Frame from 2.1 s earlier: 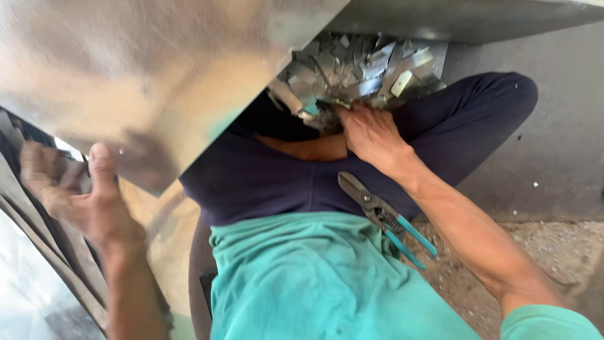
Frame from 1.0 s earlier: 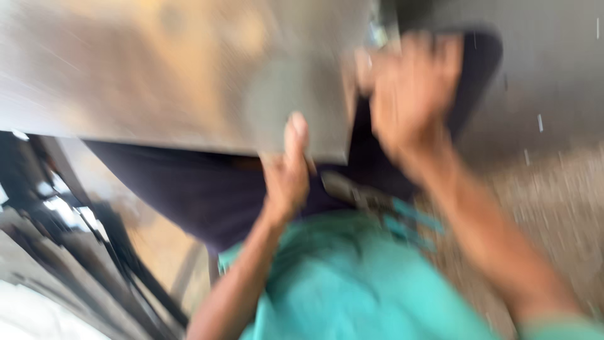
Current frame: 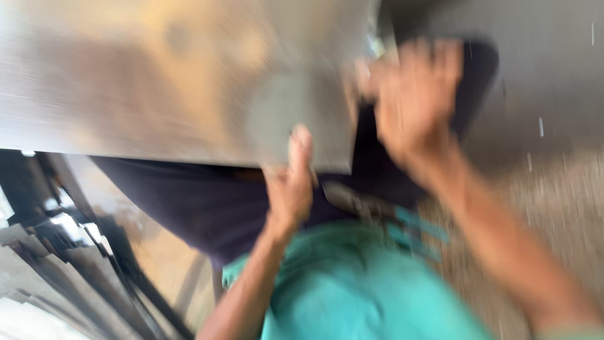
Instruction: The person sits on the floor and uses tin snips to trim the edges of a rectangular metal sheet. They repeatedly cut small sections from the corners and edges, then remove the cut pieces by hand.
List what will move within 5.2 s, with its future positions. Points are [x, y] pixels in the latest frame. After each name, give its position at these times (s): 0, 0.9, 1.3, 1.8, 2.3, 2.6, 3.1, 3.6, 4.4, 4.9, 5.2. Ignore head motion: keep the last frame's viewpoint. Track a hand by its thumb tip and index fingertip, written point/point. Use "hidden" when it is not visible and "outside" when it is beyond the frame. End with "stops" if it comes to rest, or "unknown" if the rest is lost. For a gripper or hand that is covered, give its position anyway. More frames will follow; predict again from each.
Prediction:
large galvanized metal sheet: [184, 77] [329, 50] [345, 57] [333, 55] [187, 113] [169, 108] [151, 116] [150, 111] [104, 118] [54, 149] [30, 177]
tin snips with teal handles: [379, 213] [434, 202] [424, 138] [411, 135] [337, 190] [268, 186] [263, 179] [234, 167] [307, 165] [245, 178] [204, 174]
left hand: [280, 111]/[288, 114] [409, 65]/[404, 66] [423, 81]/[412, 77] [423, 80]/[419, 77] [122, 165]/[128, 161] [181, 198]/[186, 195] [170, 198]/[178, 197] [178, 194]/[184, 196] [154, 201]/[143, 190] [73, 228]/[76, 213] [61, 247]/[51, 221]
right hand: [354, 119]/[341, 117] [434, 210]/[424, 198] [432, 189]/[410, 169] [411, 187]/[398, 179] [372, 226]/[356, 215] [302, 228]/[277, 207] [287, 211]/[278, 205] [257, 202]/[251, 194] [322, 199]/[312, 200] [281, 212]/[259, 192] [251, 196]/[233, 186]

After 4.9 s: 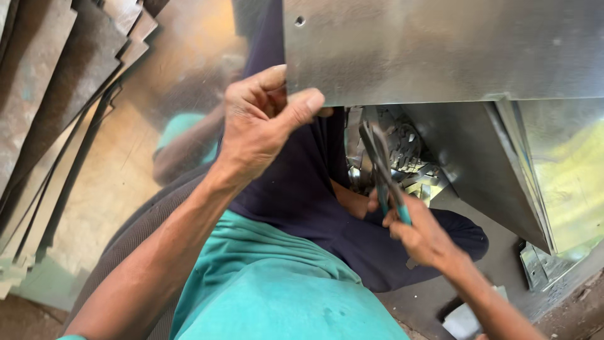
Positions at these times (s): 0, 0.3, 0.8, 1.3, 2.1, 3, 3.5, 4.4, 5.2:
large galvanized metal sheet: [439, 49] [423, 49] [458, 34] [414, 62] [425, 64] [413, 66] outside outside hidden
tin snips with teal handles: [385, 177] [381, 146] [384, 125] [357, 199] [350, 192] [360, 171] [329, 200] [322, 227] [322, 227]
left hand: [314, 91]/[318, 81] [304, 98]/[309, 67] [332, 8]/[308, 51] [444, 132]/[434, 133] [451, 131]/[446, 139] [384, 94]/[382, 72] [381, 34]/[366, 27] outside [561, 213]/[537, 223]
right hand: [394, 227]/[373, 194] [394, 197]/[376, 174] [427, 171]/[418, 167] [384, 230]/[373, 195] [385, 204]/[378, 190] [390, 191]/[383, 184] [364, 225]/[370, 217] [534, 199]/[509, 184] [571, 201]/[563, 189]

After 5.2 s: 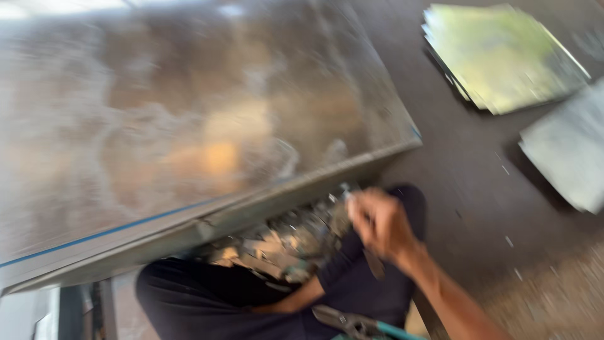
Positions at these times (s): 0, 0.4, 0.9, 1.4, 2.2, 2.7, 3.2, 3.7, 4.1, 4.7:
large metal sheet with white stains: [189, 104] [189, 104] [280, 119] [239, 149] [231, 204] [276, 194] [287, 209] [295, 216] stops
small brown notched metal marking gauge: [375, 264] [375, 264] [375, 264] [375, 264] [375, 264] [409, 243] [408, 240] [403, 223] [414, 222] [434, 221]
left hand: [336, 250]/[350, 253] [311, 272]/[319, 265] [255, 241]/[267, 237] [220, 224]/[232, 217] [236, 254]/[243, 273] [325, 210]/[356, 184] [337, 216]/[361, 185] [339, 215]/[362, 192] [344, 213]/[362, 189] [341, 215]/[360, 198]
right hand: [358, 211]/[354, 204] [400, 137]/[418, 129] [385, 116]/[403, 95] [378, 192]/[389, 179] [379, 233]/[380, 228] [400, 233]/[403, 215] [404, 228]/[408, 218] [399, 220]/[402, 214] [359, 215]/[362, 208] [431, 216]/[421, 210]

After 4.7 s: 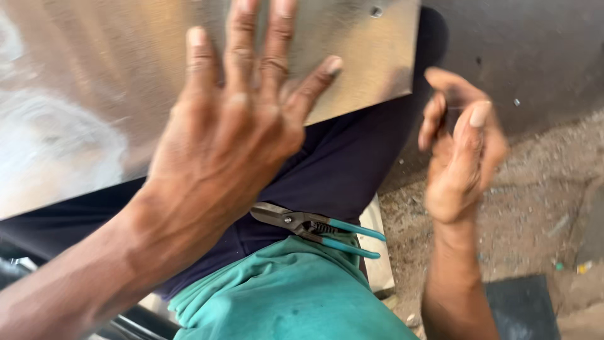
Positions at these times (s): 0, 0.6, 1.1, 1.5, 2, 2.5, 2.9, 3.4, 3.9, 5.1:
large metal sheet with white stains: [179, 80] [203, 86] [104, 117] outside outside outside outside [17, 122] [33, 123] [26, 71]
tin snips with teal handles: [313, 228] [313, 228] [315, 224] [334, 235] [222, 207] [226, 190] [263, 180] [254, 177] [258, 170] [381, 181]
small brown notched metal marking gauge: [448, 113] [364, 120] [310, 125] stops
left hand: [269, 105]/[320, 67] [285, 103]/[339, 53] [241, 115]/[246, 97] outside [43, 293]/[73, 282] outside/[16, 267] [122, 163]/[139, 147] [125, 140]/[142, 123] [141, 152]/[153, 136] [216, 135]/[214, 118]
right hand: [459, 120]/[441, 103] [381, 87]/[390, 77] [349, 247]/[349, 215] [331, 266]/[328, 254] [227, 279]/[210, 247] [239, 249]/[240, 238] [233, 269]/[217, 227] [223, 249]/[209, 207] [213, 235]/[204, 215] [350, 225]/[342, 219]

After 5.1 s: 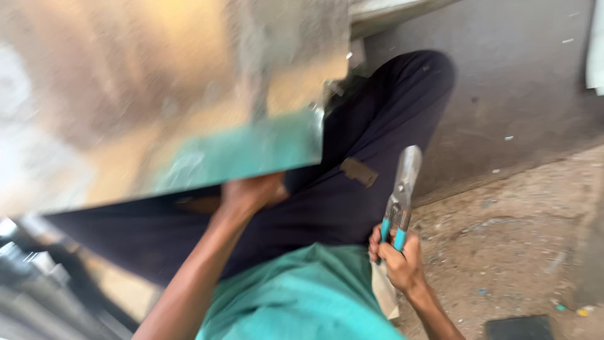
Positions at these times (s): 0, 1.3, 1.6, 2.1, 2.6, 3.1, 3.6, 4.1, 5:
large metal sheet with white stains: [170, 94] [221, 23] [240, 36] [222, 56] [133, 117] [129, 116] [144, 109] [139, 88] [182, 77]
tin snips with teal handles: [400, 203] [351, 128] [349, 126] [333, 164] [288, 182] [258, 173] [262, 172] [324, 146] [335, 159]
left hand: [295, 153]/[291, 140] [354, 76]/[354, 70] [358, 79]/[357, 73] [323, 100]/[325, 99] [175, 191]/[150, 157] [167, 193]/[145, 161] [165, 198]/[160, 173] [236, 114]/[244, 113] [99, 122]/[134, 99]
right hand: [381, 235]/[374, 231] [322, 186]/[307, 157] [322, 184]/[308, 165] [331, 222]/[317, 214] [325, 220]/[297, 199] [287, 201]/[285, 196] [298, 201]/[289, 191] [324, 210]/[307, 190] [348, 206]/[330, 192]

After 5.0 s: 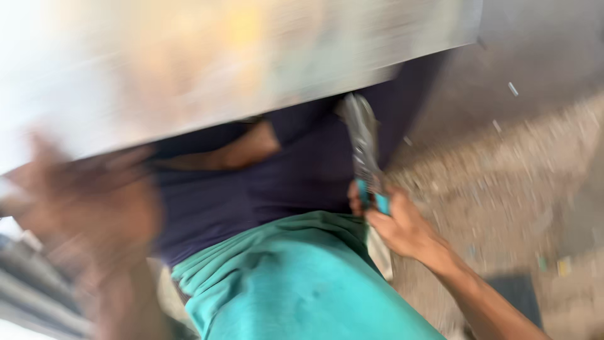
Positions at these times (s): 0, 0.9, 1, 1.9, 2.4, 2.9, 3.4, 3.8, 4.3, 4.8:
large metal sheet with white stains: [208, 61] [186, 74] [177, 73] [143, 74] [134, 79] [46, 128] [28, 171] [54, 165] [33, 170] [23, 159]
tin snips with teal handles: [365, 161] [352, 124] [350, 125] [351, 143] [338, 137] [288, 194] [217, 185] [240, 170] [225, 183] [240, 162]
left hand: [113, 112]/[152, 85] [227, 83]/[235, 70] [231, 81]/[239, 68] [304, 69]/[306, 68] [165, 173]/[164, 98] outside [54, 214]/[93, 199] [68, 207]/[98, 188] [146, 159]/[166, 139] [156, 139]/[182, 124]
right hand: [375, 215]/[356, 196] [388, 171]/[377, 166] [378, 177]/[364, 165] [365, 195]/[361, 189] [339, 193]/[336, 191] [295, 233]/[282, 230] [253, 238]/[237, 216] [270, 208]/[268, 199] [227, 258]/[214, 232] [242, 219]/[247, 209]

